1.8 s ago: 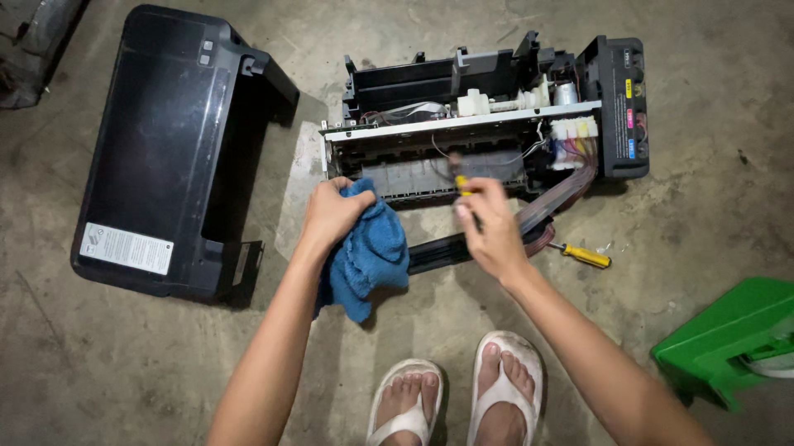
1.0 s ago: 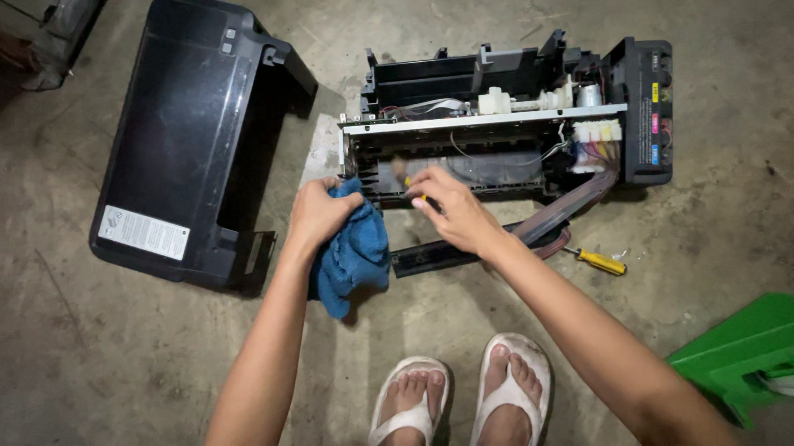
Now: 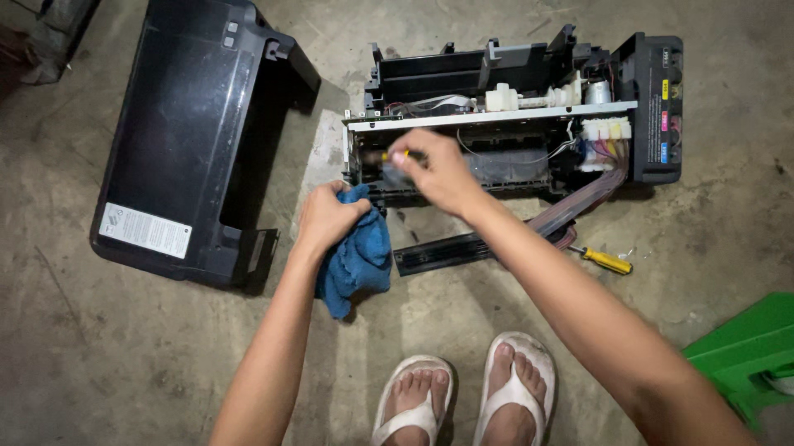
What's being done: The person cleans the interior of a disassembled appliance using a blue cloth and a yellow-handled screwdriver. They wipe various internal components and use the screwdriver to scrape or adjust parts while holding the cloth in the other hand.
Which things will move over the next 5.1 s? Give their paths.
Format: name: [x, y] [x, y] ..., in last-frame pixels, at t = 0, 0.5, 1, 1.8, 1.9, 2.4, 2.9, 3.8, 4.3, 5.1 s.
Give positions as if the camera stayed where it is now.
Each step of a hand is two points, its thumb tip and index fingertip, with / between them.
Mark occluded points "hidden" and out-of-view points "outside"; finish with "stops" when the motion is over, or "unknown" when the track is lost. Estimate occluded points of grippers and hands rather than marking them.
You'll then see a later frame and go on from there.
blue cloth: [357, 253] [359, 252] [359, 253] [360, 252] [361, 252] [361, 251] [359, 260] [367, 254] [373, 247] [391, 260]
small yellow-handled brush: [395, 156] [407, 158] [410, 142] [404, 141] [395, 149] [374, 175] [372, 200] [385, 181] [440, 170] [578, 193]
left hand: [365, 204]/[349, 199] [367, 202]/[350, 195] [367, 203]/[349, 198] [368, 204]/[349, 197] [369, 204]/[350, 196] [366, 198]/[347, 188] [362, 197]/[338, 192] [365, 191]/[347, 193] [369, 195]/[341, 194] [402, 233]/[392, 204]
right hand: [398, 161]/[398, 158] [400, 144]/[405, 142] [408, 114]/[412, 122] [405, 120]/[405, 129] [396, 130]/[397, 137] [368, 178]/[372, 169] [364, 209]/[372, 198] [379, 180]/[386, 172] [442, 167]/[436, 166] [601, 191]/[579, 186]

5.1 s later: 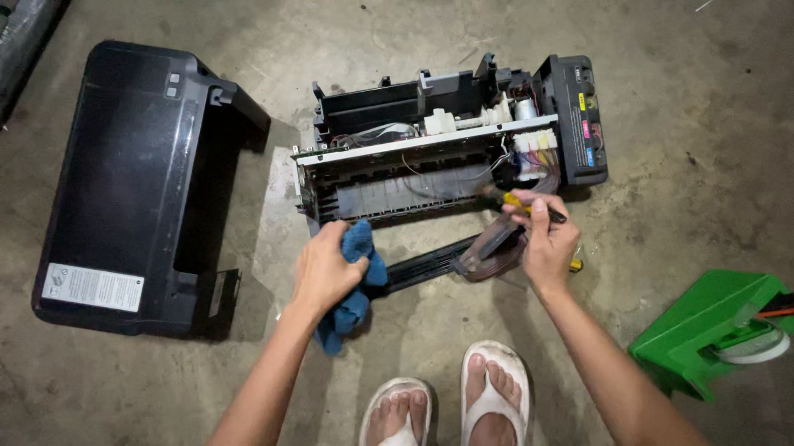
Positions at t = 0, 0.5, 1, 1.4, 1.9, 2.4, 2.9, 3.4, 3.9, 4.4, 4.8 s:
blue cloth: [355, 285] [345, 289] [338, 279] [338, 280] [339, 279] stops
small yellow-handled brush: [519, 203] [518, 207] [509, 212] [511, 200] [505, 202] [511, 176] [481, 184] [467, 189] [450, 195] [440, 203] [437, 198]
left hand: [363, 258]/[350, 230] [357, 253]/[346, 222] [343, 241]/[331, 210] [342, 240]/[328, 211] [345, 241]/[332, 210] stops
right hand: [537, 199]/[519, 197] [541, 196]/[520, 200] [532, 202]/[512, 204] [528, 194]/[510, 193] [530, 188]/[510, 191] [529, 178]/[515, 175] [488, 189]/[482, 188] [464, 209]/[462, 204] [451, 216]/[451, 212] [448, 222]/[442, 222] [437, 212]/[435, 209]

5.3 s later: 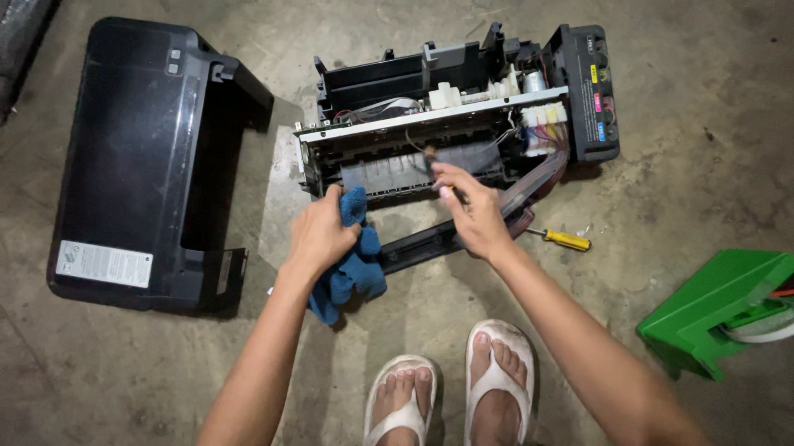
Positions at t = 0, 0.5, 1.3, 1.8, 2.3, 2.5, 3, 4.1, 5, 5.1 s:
small yellow-handled brush: [442, 175] [433, 169] [477, 166] [493, 183] [491, 189] [528, 187] [517, 197] [481, 209] [493, 210] [473, 216]
right hand: [447, 191]/[442, 187] [438, 180]/[430, 180] [479, 167]/[471, 164] [506, 178]/[493, 179] [511, 185]/[495, 186] [545, 181]/[531, 181] [530, 198]/[517, 196] [487, 222]/[481, 220] [492, 207]/[483, 204] [478, 221]/[468, 219]

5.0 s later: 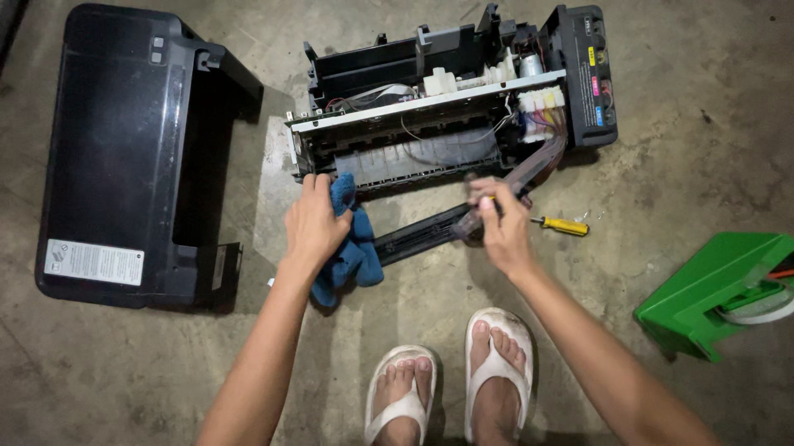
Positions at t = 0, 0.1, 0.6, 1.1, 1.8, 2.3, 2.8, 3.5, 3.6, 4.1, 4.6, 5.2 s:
small yellow-handled brush: [486, 198] [466, 205] [468, 198] [463, 165] [492, 143] [471, 129] [491, 144] [492, 145] [498, 138] [502, 122] [508, 138] [519, 125]
right hand: [485, 196]/[476, 192] [471, 210]/[461, 209] [474, 203]/[465, 202] [469, 178]/[461, 173] [509, 150]/[492, 148] [488, 123]/[474, 127] [503, 124]/[489, 135] [503, 128]/[495, 139] [515, 122]/[505, 130] [517, 112]/[505, 118] [520, 117]/[513, 130] [534, 109]/[524, 120]

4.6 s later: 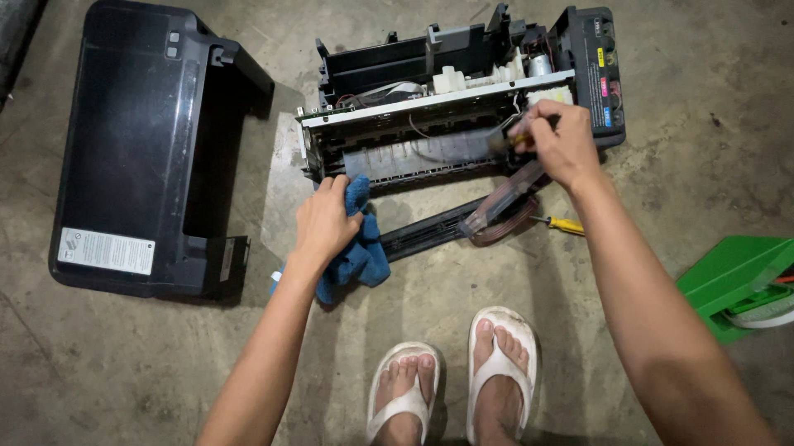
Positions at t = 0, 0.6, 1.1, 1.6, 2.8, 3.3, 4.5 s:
blue cloth: [360, 248] [360, 248] [359, 246] [356, 246] [340, 236] stops
small yellow-handled brush: [519, 138] [530, 125] [511, 130] [498, 158] [478, 147] [469, 161] [460, 139]
left hand: [359, 216]/[348, 183] [360, 214]/[349, 182] [361, 211]/[352, 181] [378, 199]/[376, 165] [380, 215]/[401, 169] stops
right hand: [531, 117]/[524, 130] [546, 109]/[535, 120] [524, 123]/[513, 135] [508, 147]/[497, 154] [489, 141]/[481, 144] [477, 148]/[470, 152] [464, 141]/[461, 137]

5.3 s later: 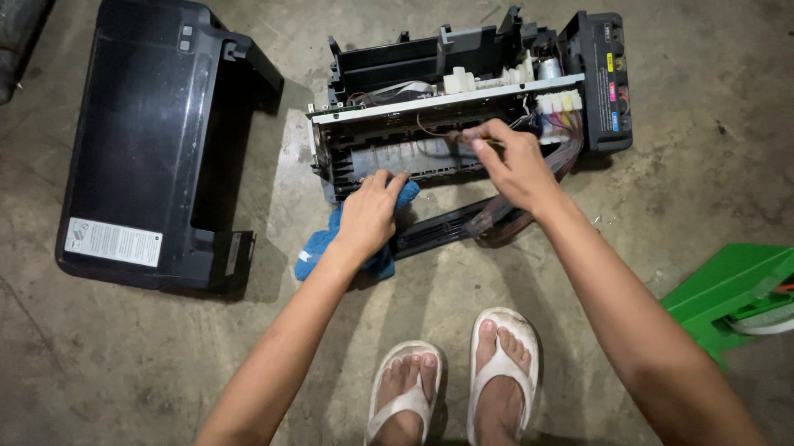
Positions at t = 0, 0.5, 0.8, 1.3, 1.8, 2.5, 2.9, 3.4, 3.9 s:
small yellow-handled brush: [473, 140] [468, 140] [477, 159] [469, 140] [462, 141] [466, 168] [459, 169] [458, 173] [447, 193]
left hand: [382, 212]/[404, 173] [381, 215]/[403, 172] [382, 216]/[403, 174] [382, 212]/[401, 173] [385, 209]/[398, 169] [384, 209]/[398, 175] [382, 211]/[396, 180] [381, 212]/[397, 178] [419, 217]/[410, 188]
right hand: [476, 142]/[473, 133] [472, 142]/[470, 137] [483, 146]/[479, 152] [481, 142]/[477, 139] [467, 140]/[462, 136] [471, 154]/[467, 159] [464, 162]/[461, 163] [461, 164]/[460, 163] [468, 175]/[452, 187]

